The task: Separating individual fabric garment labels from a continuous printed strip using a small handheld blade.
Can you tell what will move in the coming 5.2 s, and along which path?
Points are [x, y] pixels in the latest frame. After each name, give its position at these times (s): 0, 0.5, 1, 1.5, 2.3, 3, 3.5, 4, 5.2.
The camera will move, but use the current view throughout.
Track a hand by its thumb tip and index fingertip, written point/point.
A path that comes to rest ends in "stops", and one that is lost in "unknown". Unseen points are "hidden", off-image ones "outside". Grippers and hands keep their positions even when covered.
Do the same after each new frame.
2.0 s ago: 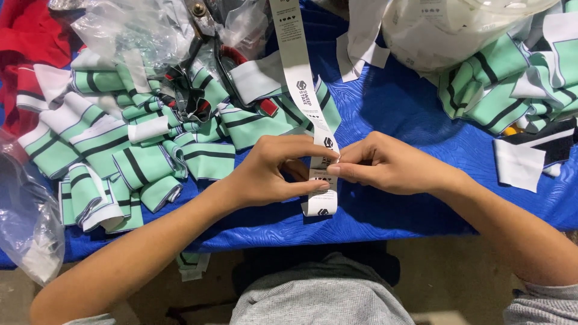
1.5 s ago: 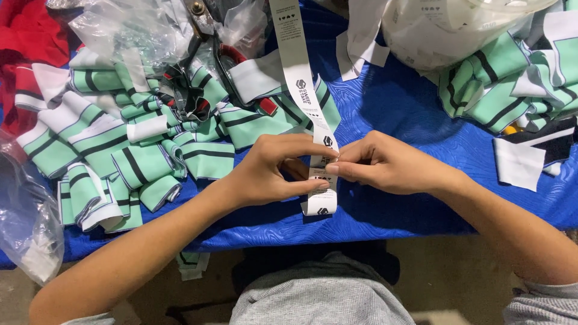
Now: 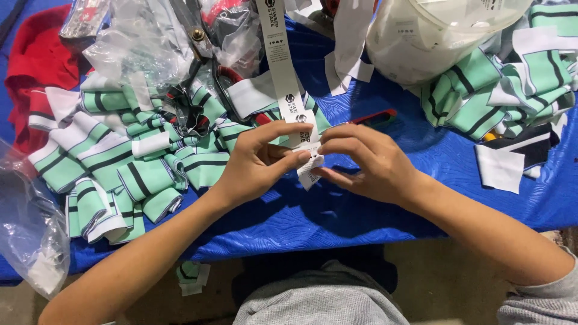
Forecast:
long white printed label strip: [283, 72] [282, 74] [288, 85] [291, 98] [281, 88] [287, 115] [298, 128] [301, 121] [301, 123]
small red and black thread snips: [366, 121] [366, 121] [366, 121] [366, 121] [366, 121] [366, 121] [348, 128] [353, 111] [316, 156]
short white printed label piece: [309, 168] [517, 39] hidden hidden hidden hidden hidden hidden hidden
left hand: [307, 157]/[312, 123] [301, 145]/[307, 141] [312, 185]/[312, 137] [315, 210]/[323, 166] [289, 133]/[287, 98] [289, 133]/[288, 105] [309, 176]/[316, 130] [305, 169]/[311, 126] [304, 170]/[311, 134]
right hand: [316, 162]/[315, 153] [485, 1]/[490, 9] outside/[425, 49] [401, 0]/outside [297, 164]/[309, 177] [311, 222]/[335, 224] [355, 136]/[346, 117] [353, 121]/[345, 111] [319, 160]/[351, 179]

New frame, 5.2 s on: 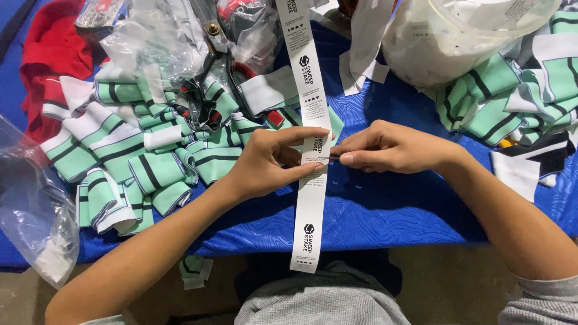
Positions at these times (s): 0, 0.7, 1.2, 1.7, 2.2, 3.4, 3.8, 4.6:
small red and black thread snips: [338, 156] [337, 156] [336, 156] [336, 157] [334, 157] [329, 157] stops
right hand: [334, 161]/[365, 181] [331, 160]/[369, 177] [332, 159]/[369, 175] [333, 161]/[371, 177] [329, 160]/[366, 180] [329, 161]/[362, 178] [324, 162]/[358, 180] [325, 162]/[352, 181]

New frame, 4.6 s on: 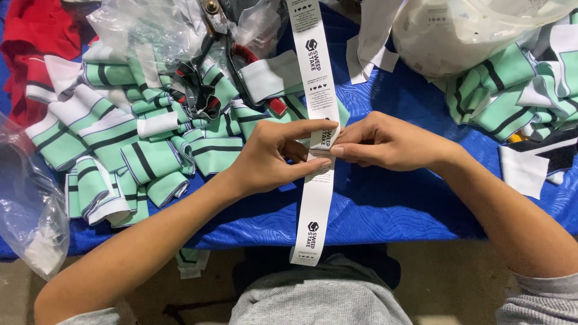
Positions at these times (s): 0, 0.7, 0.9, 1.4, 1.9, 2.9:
long white printed label strip: [323, 113] [308, 31] stops
small red and black thread snips: [331, 149] [373, 113] [367, 119] [367, 119] [367, 119] hidden
longer white printed label piece: hidden [308, 178] [309, 176] [317, 169] [334, 127] [336, 123]
left hand: [323, 164]/[335, 124] [311, 139]/[314, 87] [313, 136]/[314, 87] [301, 110]/[312, 86] [320, 138]/[329, 122] [324, 139]/[328, 130]
right hand: [330, 154]/[358, 175] [352, 115]/[350, 99] [338, 132]/[348, 113] [333, 124]/[342, 126] [363, 83]/[366, 70] [354, 105]/[351, 99]

